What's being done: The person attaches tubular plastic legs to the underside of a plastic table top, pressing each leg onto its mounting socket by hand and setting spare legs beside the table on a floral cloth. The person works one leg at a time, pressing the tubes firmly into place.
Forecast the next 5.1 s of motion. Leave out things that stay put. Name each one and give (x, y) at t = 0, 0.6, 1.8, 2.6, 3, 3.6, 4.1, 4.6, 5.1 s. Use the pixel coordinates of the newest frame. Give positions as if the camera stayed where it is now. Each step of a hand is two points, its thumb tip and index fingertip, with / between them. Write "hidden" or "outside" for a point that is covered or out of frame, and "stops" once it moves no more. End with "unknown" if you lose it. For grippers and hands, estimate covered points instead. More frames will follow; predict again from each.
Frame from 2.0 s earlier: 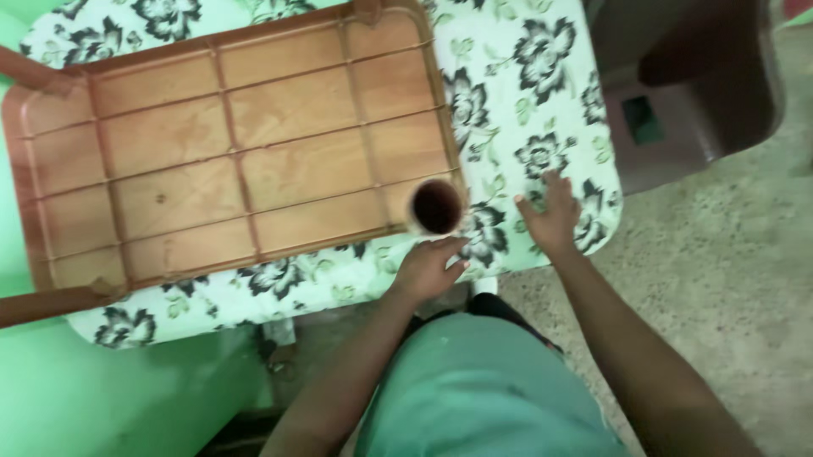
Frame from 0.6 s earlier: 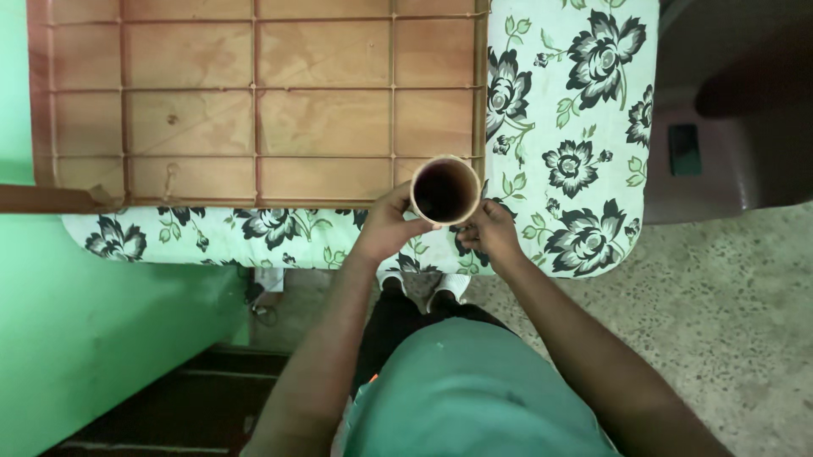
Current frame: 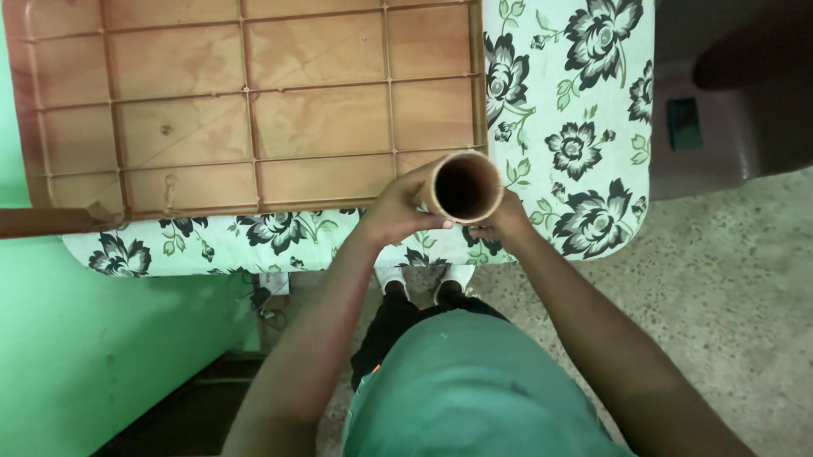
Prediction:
brown tubular plastic table leg: (457, 192) (477, 198) (470, 187) (465, 196) (472, 191) (480, 186) stops
left hand: (450, 227)/(454, 168) (453, 226)/(460, 187) (455, 215)/(443, 179) (450, 223)/(454, 190) (457, 219)/(453, 186) (473, 222)/(462, 176) (462, 225)/(460, 194) stops
right hand: (473, 194)/(470, 196) (465, 230)/(472, 186) (464, 191)/(455, 189) (455, 205)/(454, 187) (464, 196)/(456, 192) (471, 193)/(462, 188) (460, 229)/(460, 213) (473, 209)/(475, 183) (463, 211)/(464, 186)

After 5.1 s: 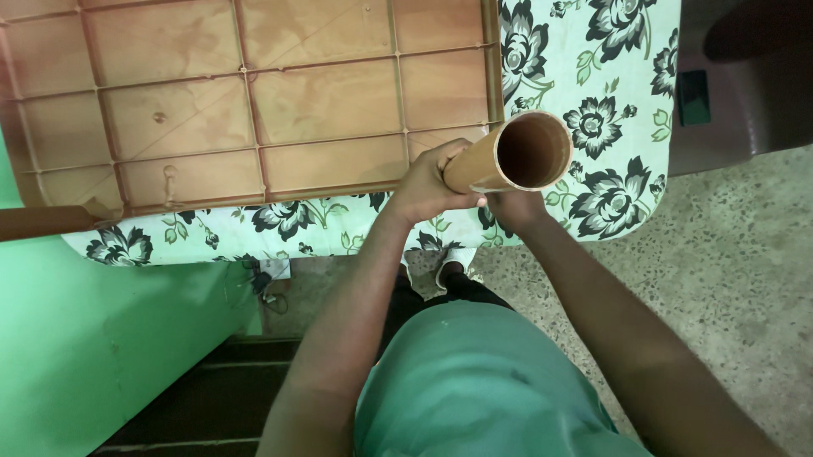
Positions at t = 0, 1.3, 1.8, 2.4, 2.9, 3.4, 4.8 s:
brown tubular plastic table leg: (504, 160) (488, 151) (487, 148) (486, 152) (483, 147) (488, 145) (489, 139)
left hand: (484, 204)/(481, 169) (488, 193)/(470, 151) (483, 196)/(474, 157) (488, 186)/(469, 159) (489, 188)/(468, 151) (481, 197)/(477, 152) (480, 196)/(465, 118)
right hand: (478, 187)/(479, 161) (473, 183)/(464, 156) (477, 186)/(462, 168) (477, 180)/(468, 153) (475, 178)/(463, 154) (476, 184)/(465, 170) (479, 187)/(466, 178)

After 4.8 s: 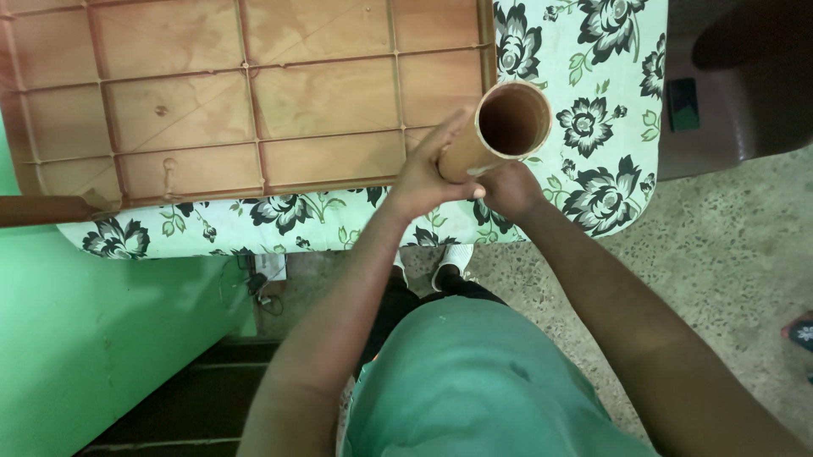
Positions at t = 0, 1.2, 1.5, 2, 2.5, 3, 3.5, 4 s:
brown tubular plastic table leg: (489, 138) (491, 139) (486, 139) (486, 137) (481, 137) (473, 131) stops
left hand: (480, 192)/(466, 116) (492, 175)/(468, 147) (487, 188)/(472, 149) (475, 194)/(473, 143) (481, 184)/(467, 153) (486, 166)/(456, 147) (470, 193)/(462, 129) (467, 194)/(469, 146)

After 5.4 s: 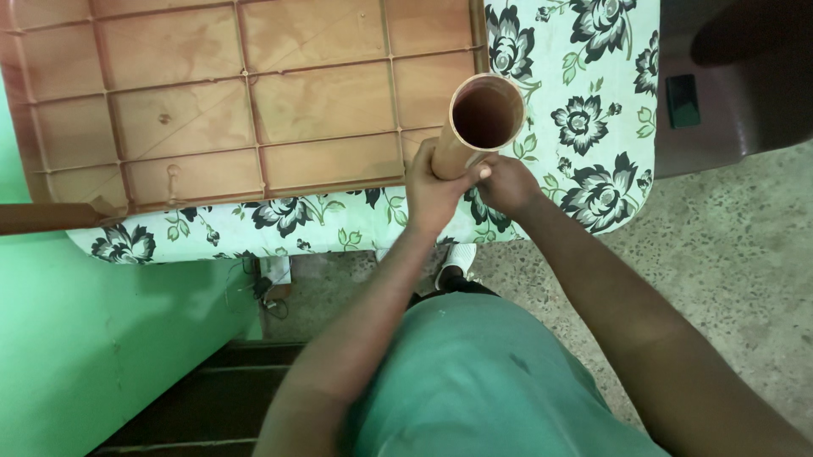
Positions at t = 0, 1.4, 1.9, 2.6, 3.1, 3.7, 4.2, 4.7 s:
left hand: (487, 170)/(459, 150) (487, 168)/(461, 144) (474, 187)/(459, 126) (473, 186)/(466, 147) (478, 180)/(465, 148) (483, 171)/(458, 143) (484, 171)/(451, 145) (459, 192)/(460, 145)

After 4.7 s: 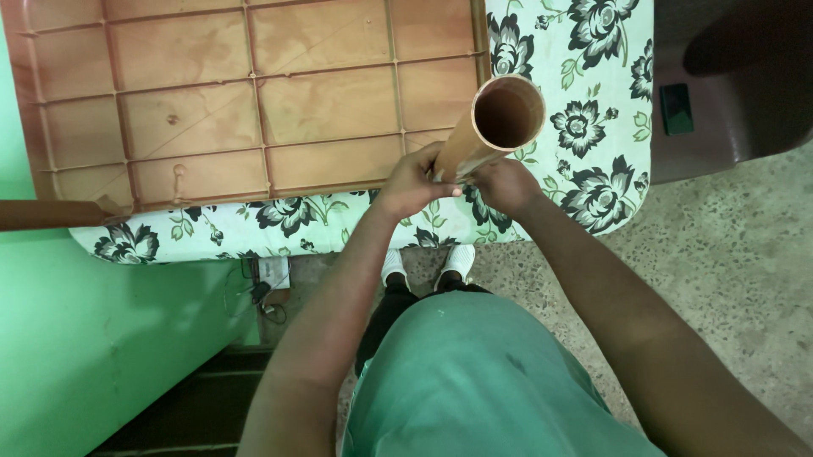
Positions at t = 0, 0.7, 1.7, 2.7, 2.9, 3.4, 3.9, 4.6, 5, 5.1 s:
brown tubular plastic table leg: (484, 135) (483, 129) (469, 90) (446, 58) (485, 62) (513, 46) (555, 57) (589, 57) (578, 58) (580, 58)
left hand: (459, 195)/(460, 149) (466, 195)/(457, 145) (471, 178)/(453, 140) (479, 171)/(470, 149) (501, 173)/(492, 144) (521, 171)/(503, 136) (552, 161)/(515, 126) (564, 160)/(547, 146) stops
right hand: (481, 185)/(472, 180) (478, 183)/(476, 177) (480, 181)/(476, 172) (460, 209)/(493, 172) (465, 210)/(492, 183) (492, 205)/(497, 193) (523, 192)/(520, 191) (549, 182)/(546, 191) (546, 176)/(545, 181) (545, 176)/(545, 182)

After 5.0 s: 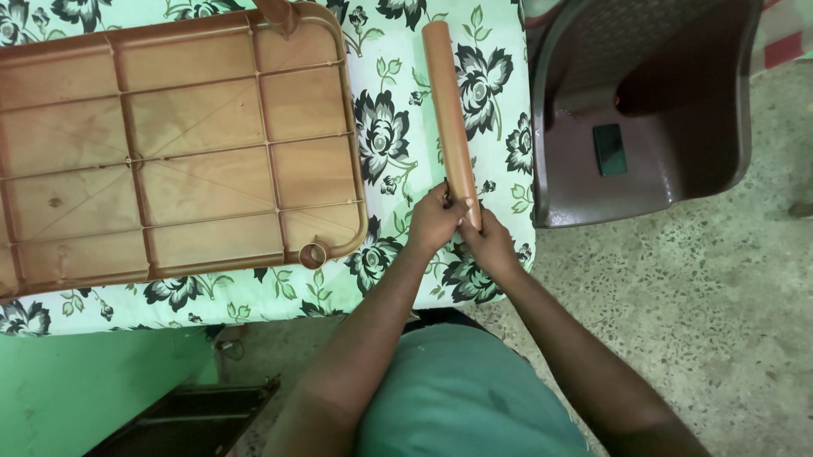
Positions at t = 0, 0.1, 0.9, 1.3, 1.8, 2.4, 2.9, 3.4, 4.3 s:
left hand: (470, 202)/(461, 192) (470, 202)/(461, 192) (468, 198)/(456, 185) (465, 204)/(448, 185) (464, 208)/(441, 191) (452, 210)/(430, 190) (419, 214)/(407, 195) (353, 230)/(346, 214) (302, 245)/(303, 235)
right hand: (462, 221)/(465, 223) (460, 221)/(465, 223) (457, 217)/(470, 212) (455, 223)/(474, 211) (455, 227)/(485, 206) (445, 236)/(459, 205) (414, 231)/(415, 203) (349, 242)/(355, 228) (308, 259)/(306, 237)

